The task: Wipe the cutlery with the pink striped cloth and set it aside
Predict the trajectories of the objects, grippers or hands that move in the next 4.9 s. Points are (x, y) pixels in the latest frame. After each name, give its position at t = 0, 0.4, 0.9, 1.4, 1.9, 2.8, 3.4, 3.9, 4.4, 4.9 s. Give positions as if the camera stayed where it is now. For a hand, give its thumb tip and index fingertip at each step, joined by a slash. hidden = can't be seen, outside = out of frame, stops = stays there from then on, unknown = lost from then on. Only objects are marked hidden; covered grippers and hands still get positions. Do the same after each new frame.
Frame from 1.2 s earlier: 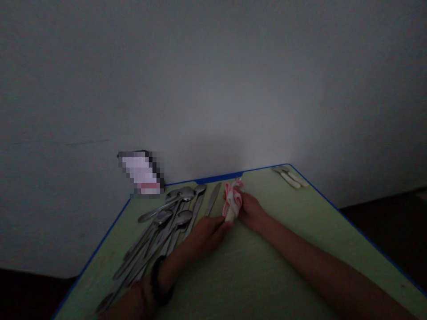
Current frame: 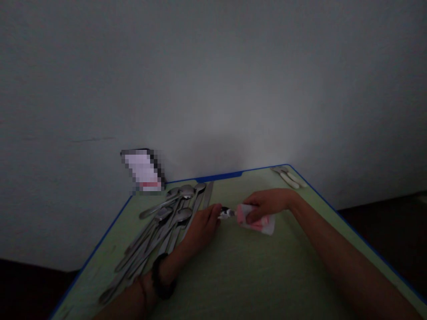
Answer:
pink striped cloth: (257, 221) (258, 228) (234, 224) (257, 227) (263, 213) (251, 234) (251, 234) (251, 234) (246, 240) (219, 243)
white-handled utensil: (234, 213) (233, 221) (224, 224) (240, 224) (229, 193) (277, 182) (278, 178) (278, 174) (282, 182) (282, 182)
left hand: (220, 210)/(222, 219) (225, 216)/(221, 235) (223, 223)/(224, 228) (225, 223)/(224, 234) (214, 204)/(215, 224) (232, 221)/(232, 212) (235, 229)/(238, 218) (234, 226)/(236, 217) (226, 221)/(227, 222) (179, 213)/(173, 215)
right hand: (251, 222)/(250, 221) (244, 232)/(251, 234) (237, 229)/(236, 222) (253, 233)/(254, 225) (258, 219)/(256, 211) (282, 187)/(279, 181) (282, 187)/(279, 179) (284, 183)/(280, 176) (246, 209)/(241, 207) (222, 233)/(220, 216)

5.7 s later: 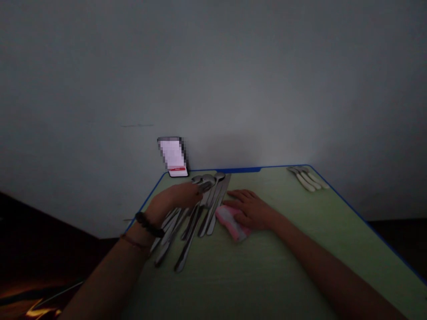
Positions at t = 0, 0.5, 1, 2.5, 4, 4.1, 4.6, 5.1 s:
pink striped cloth: (232, 222) (241, 213) (243, 213) (264, 182) (265, 178) (265, 177) (256, 181) (255, 183)
long steel spoon: (193, 228) (193, 227) (193, 229) (222, 211) (245, 198) (246, 194) (247, 193) (250, 197)
left hand: (202, 197)/(197, 203) (210, 207)/(212, 202) (197, 220)/(207, 202) (241, 204)/(232, 215) (241, 201)/(241, 197) (241, 200)/(242, 199) (242, 200)/(244, 205) (245, 205)/(246, 210)
right hand: (236, 217)/(224, 203) (244, 207)/(238, 200) (246, 205)/(243, 202) (266, 177)/(268, 174) (267, 174)/(267, 170) (266, 175)/(266, 172) (256, 181)/(256, 176) (252, 183)/(250, 182)

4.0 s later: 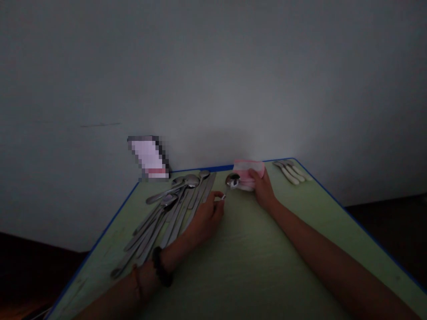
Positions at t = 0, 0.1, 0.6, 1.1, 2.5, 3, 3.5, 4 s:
pink striped cloth: (248, 175) (247, 174) (237, 180) (237, 182) (246, 180) (242, 183) (246, 177) (240, 188)
long steel spoon: (220, 201) (220, 199) (222, 199) (225, 203) (226, 196) (228, 201) (231, 200) (230, 197)
left hand: (224, 201)/(225, 197) (225, 200)/(227, 199) (225, 200)/(228, 204) (229, 205)/(231, 210) (226, 203)/(228, 210) (228, 208)/(229, 214) stops
right hand: (251, 170)/(252, 166) (249, 171)/(250, 168) (239, 178)/(240, 174) (236, 181)/(234, 180) (261, 163)/(240, 167) (242, 179)/(239, 169) (248, 167)/(244, 170) (239, 178)/(231, 183)

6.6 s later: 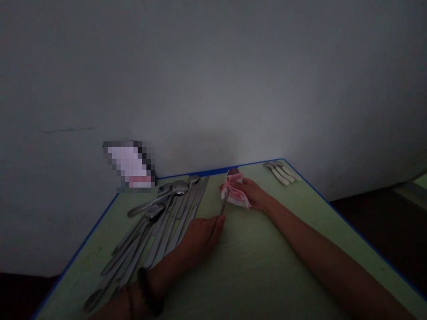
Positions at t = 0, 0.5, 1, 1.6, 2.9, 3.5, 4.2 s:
pink striped cloth: (236, 191) (234, 187) (235, 186) (234, 187) (232, 188) (224, 155) (233, 135)
long steel spoon: (223, 207) (224, 208) (224, 211) (224, 210) (206, 188) (186, 163) (192, 160)
left hand: (223, 218)/(219, 233) (226, 220)/(220, 233) (227, 221)/(220, 235) (227, 221)/(219, 235) (202, 191)/(199, 203) (171, 167)/(170, 184) (174, 162)/(158, 192)
right hand: (231, 183)/(226, 183) (234, 175)/(229, 180) (235, 175)/(229, 178) (232, 178)/(228, 180) (231, 180)/(226, 181) (227, 138)/(220, 137) (221, 128)/(215, 135)

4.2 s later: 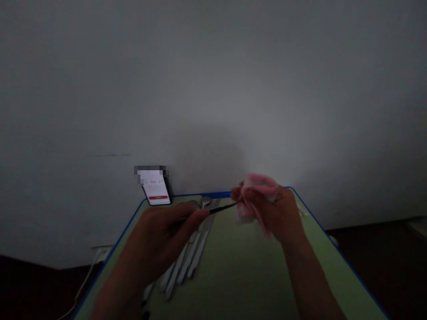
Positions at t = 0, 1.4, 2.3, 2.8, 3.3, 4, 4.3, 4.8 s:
pink striped cloth: (257, 197) (263, 198) (240, 190) (257, 192) (260, 240) (262, 181) (250, 188) (265, 185)
long steel spoon: (219, 210) (232, 209) (230, 197) (227, 210) (224, 241) (237, 203) (238, 198) (235, 212)
left hand: (207, 215)/(191, 238) (227, 222)/(213, 245) (231, 215)/(229, 227) (222, 222)/(210, 248) (217, 244)/(209, 259) (237, 212)/(234, 226) (238, 209)/(239, 222) (230, 227)/(219, 248)
right hand: (247, 191)/(241, 191) (284, 176)/(262, 171) (246, 180)/(237, 179) (256, 188)/(248, 178) (257, 245)/(243, 249) (268, 174)/(260, 165) (257, 176)/(249, 170) (271, 178)/(268, 168)

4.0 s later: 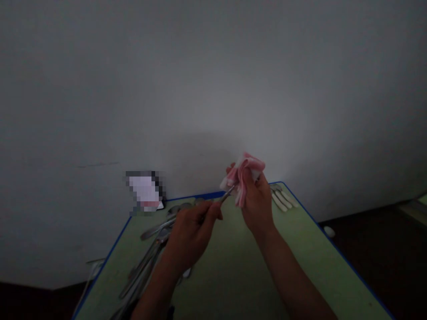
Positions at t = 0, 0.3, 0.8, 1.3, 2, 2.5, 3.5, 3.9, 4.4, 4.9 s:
pink striped cloth: (243, 176) (233, 184) (244, 179) (233, 186) (242, 181) (227, 188) (226, 227) (224, 221) (241, 218) (223, 219)
long steel spoon: (222, 199) (225, 195) (222, 208) (223, 215) (224, 210) (225, 188) (218, 232) (221, 227) (225, 220) (215, 217)
left hand: (221, 207)/(221, 222) (225, 205)/(227, 218) (216, 223)/(207, 244) (226, 224)/(217, 241) (221, 223)/(219, 237) (216, 217)/(209, 233) (216, 219)/(211, 237) (215, 221)/(208, 236) (202, 210)/(200, 230) (211, 206)/(213, 216)
right hand: (247, 169)/(241, 161) (238, 172)/(233, 168) (247, 172)/(246, 163) (236, 175)/(227, 174) (248, 169)/(239, 166) (232, 176)/(222, 181) (216, 234)/(221, 237) (213, 233)/(217, 231) (235, 229)/(232, 229) (217, 231)/(221, 230)

